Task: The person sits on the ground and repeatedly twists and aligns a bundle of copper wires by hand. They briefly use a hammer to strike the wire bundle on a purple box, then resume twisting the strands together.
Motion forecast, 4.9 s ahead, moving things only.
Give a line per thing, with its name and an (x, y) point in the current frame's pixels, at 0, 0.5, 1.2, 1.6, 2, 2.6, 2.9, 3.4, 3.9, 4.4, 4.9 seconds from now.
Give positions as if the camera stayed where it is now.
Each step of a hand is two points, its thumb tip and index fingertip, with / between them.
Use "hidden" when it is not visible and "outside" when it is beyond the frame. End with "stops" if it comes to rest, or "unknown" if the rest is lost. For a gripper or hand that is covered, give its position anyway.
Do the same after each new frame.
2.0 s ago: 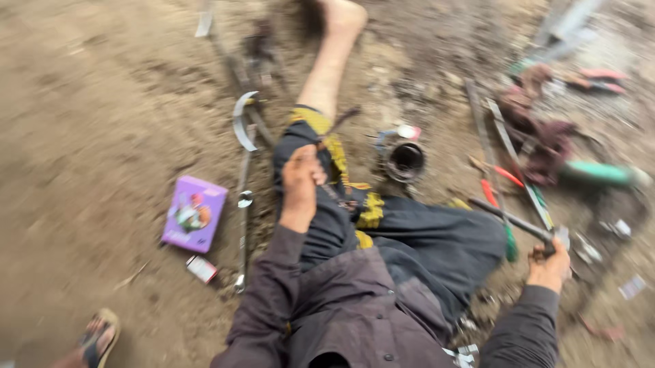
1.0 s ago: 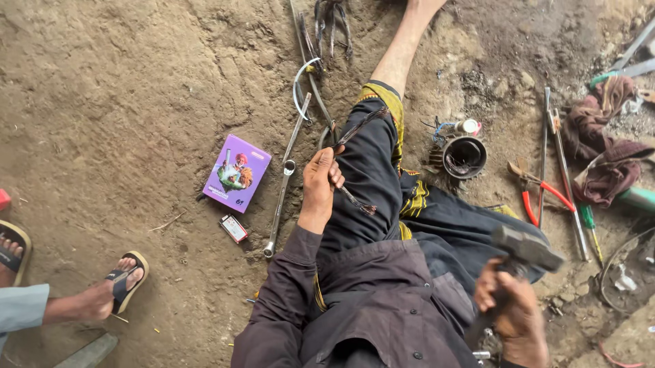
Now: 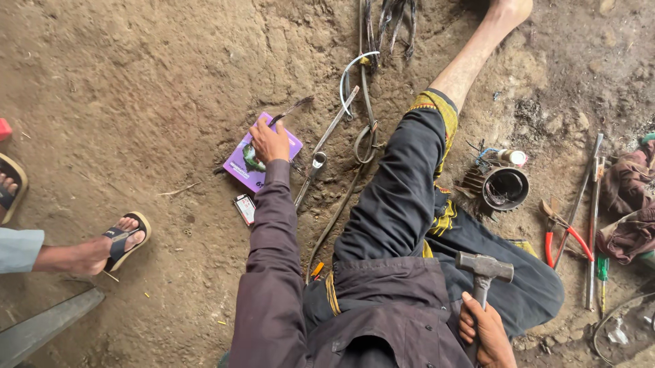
copper wire bundle: (272, 123) (257, 133) (257, 133) (253, 160) (253, 166) (263, 160) stops
hammer: (480, 290) (470, 293) (463, 295) (467, 305) (456, 292) (395, 248) (235, 184) (157, 164) (157, 163) (152, 158) (150, 146)
purple box: (261, 153) (253, 155) (210, 208) (210, 208) (210, 208) (200, 207) (180, 205) (246, 193) stops
left hand: (280, 106)/(260, 102) (270, 154)/(226, 111) (234, 147)/(225, 154) (249, 159)/(247, 165) (242, 177)/(240, 184) (214, 194)/(150, 192) (189, 196)/(125, 195) (159, 187)/(97, 186) (152, 182)/(94, 182) stops
right hand: (466, 294)/(471, 309) (454, 296)/(461, 309) (447, 299)/(454, 312) (451, 310)/(457, 322) (444, 302)/(449, 311) (367, 286)/(374, 283) (225, 210)/(242, 216) (149, 172)/(172, 169) (148, 164)/(162, 156) (141, 164)/(163, 160) (130, 148)/(158, 148)

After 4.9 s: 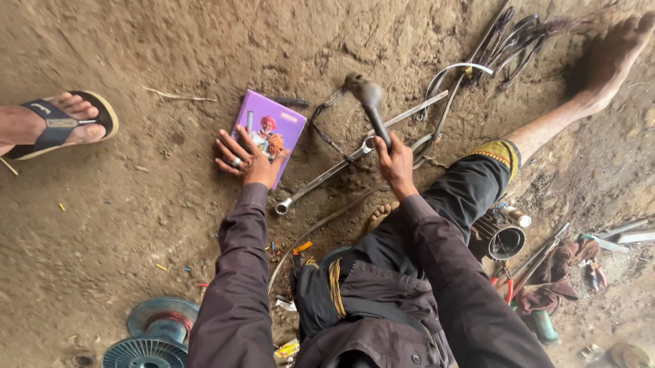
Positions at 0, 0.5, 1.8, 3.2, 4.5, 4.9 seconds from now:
copper wire bundle: (313, 117) (313, 117) (360, 142) (396, 185) outside outside
hammer: (376, 118) (462, 201) (458, 172) (544, 267) outside outside
purple box: (267, 137) (267, 137) (267, 137) (302, 190) (353, 274) (353, 274)
left hand: (304, 136)/(224, 98) (358, 186)/(343, 186) (387, 147)/(327, 105) (380, 193)/(325, 163) outside outside
right hand: (360, 110)/(369, 118) (460, 224)/(449, 226) (453, 169)/(465, 164) (548, 286)/(537, 286) outside outside

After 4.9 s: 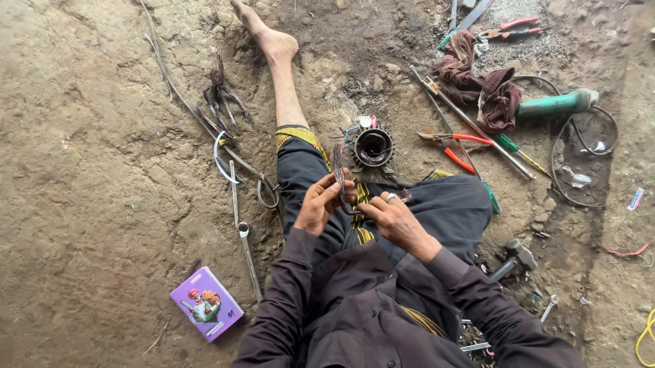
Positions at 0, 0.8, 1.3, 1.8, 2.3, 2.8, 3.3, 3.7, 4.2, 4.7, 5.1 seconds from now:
copper wire bundle: (345, 199) (364, 190) (365, 193) (368, 196) (361, 192) (364, 185) (363, 191) (364, 190) (447, 172) (362, 156) (362, 167)
left hand: (340, 180)/(348, 167) (359, 183)/(361, 168) (354, 175)/(366, 171) (362, 185)/(371, 174) (348, 171)/(364, 168) (354, 154)/(361, 151) (353, 158)/(358, 154) (354, 152)/(363, 152) (334, 156)/(353, 161) (341, 154)/(357, 151) (355, 146)/(364, 139)
right hand: (375, 218)/(360, 205) (366, 216)/(377, 196) (367, 213)/(372, 201) (369, 216)/(375, 203) (372, 220)/(374, 207) (374, 202)/(376, 198) (374, 200)/(367, 215) (371, 206)/(375, 207) (436, 173)/(420, 168) (356, 154)/(355, 165) (360, 164)/(354, 162)

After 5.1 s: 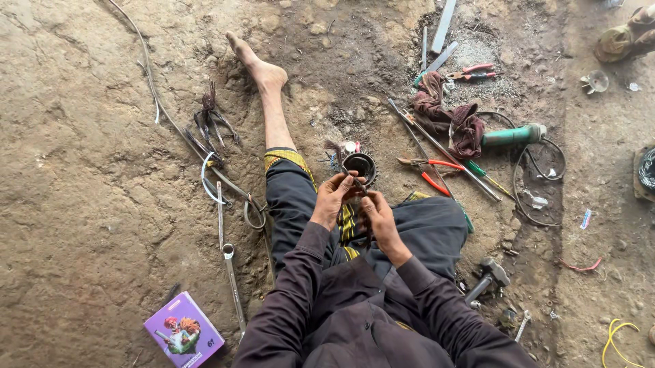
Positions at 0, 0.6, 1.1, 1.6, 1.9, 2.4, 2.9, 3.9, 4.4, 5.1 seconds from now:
copper wire bundle: (360, 188) (367, 188) (363, 192) (375, 189) (435, 166) (361, 181) (342, 166) (368, 179) (366, 203) (361, 200)
left hand: (356, 167)/(364, 162) (356, 160)/(363, 151) (355, 162)/(357, 154) (365, 160)/(365, 152) (323, 166)/(330, 165) (329, 177)/(332, 171) (334, 139)/(334, 126) (360, 181)/(360, 165) (360, 177)/(358, 165) (358, 168)/(357, 163)
right hand: (362, 183)/(355, 182) (368, 188)/(357, 195) (365, 195)/(355, 203) (376, 190)/(365, 191) (450, 162)/(430, 173) (359, 177)/(360, 178) (344, 183)/(342, 180) (377, 167)/(378, 156) (383, 166)/(384, 158) (362, 195)/(353, 192)

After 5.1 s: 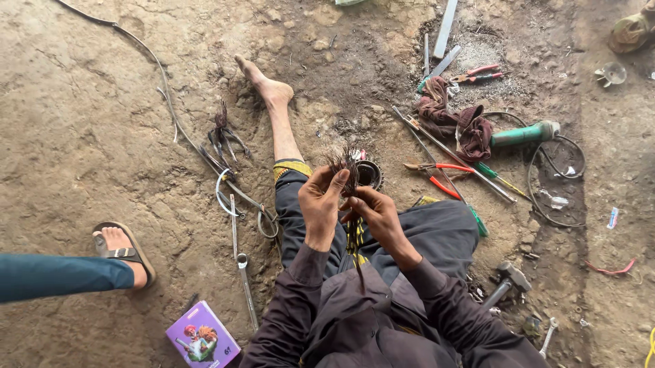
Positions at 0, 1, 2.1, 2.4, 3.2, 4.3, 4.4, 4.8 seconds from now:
copper wire bundle: (351, 204) (287, 193) (273, 145) (287, 173) (305, 179) (241, 3) outside (276, 51)
left hand: (343, 173)/(343, 168) (291, 184)/(297, 177) (273, 131)/(281, 134) (287, 147)/(295, 149) (307, 169)/(313, 165) unknown
right hand: (353, 200)/(346, 197) (403, 172)/(402, 162) (273, 90)/(272, 87) (342, 218)/(342, 216) (352, 214)/(347, 204) (487, 1)/(479, 1) (434, 19)/(426, 21) (409, 2)/(403, 0)

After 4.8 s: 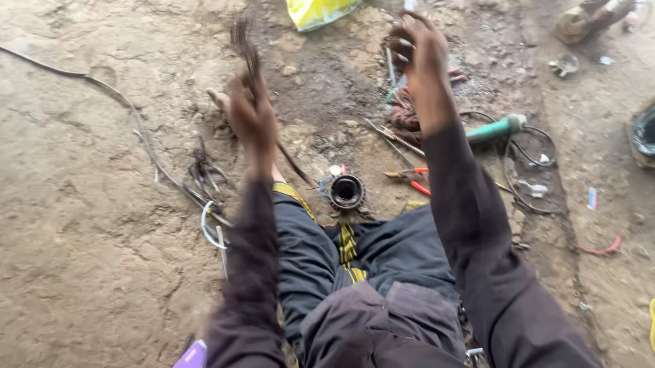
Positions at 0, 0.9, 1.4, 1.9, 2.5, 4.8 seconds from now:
copper wire bundle: (256, 92) (345, 225) (346, 227) (356, 222) (353, 229) hidden
left hand: (257, 72)/(261, 76) (346, 229)/(351, 223) (350, 231)/(351, 222) (354, 231)/(353, 223) (342, 230)/(344, 226) (292, 61)/(288, 55)
right hand: (403, 20)/(395, 18) (358, 225)/(356, 219) (359, 225)/(357, 214) (364, 218)/(358, 215) (364, 214)/(359, 212) unknown

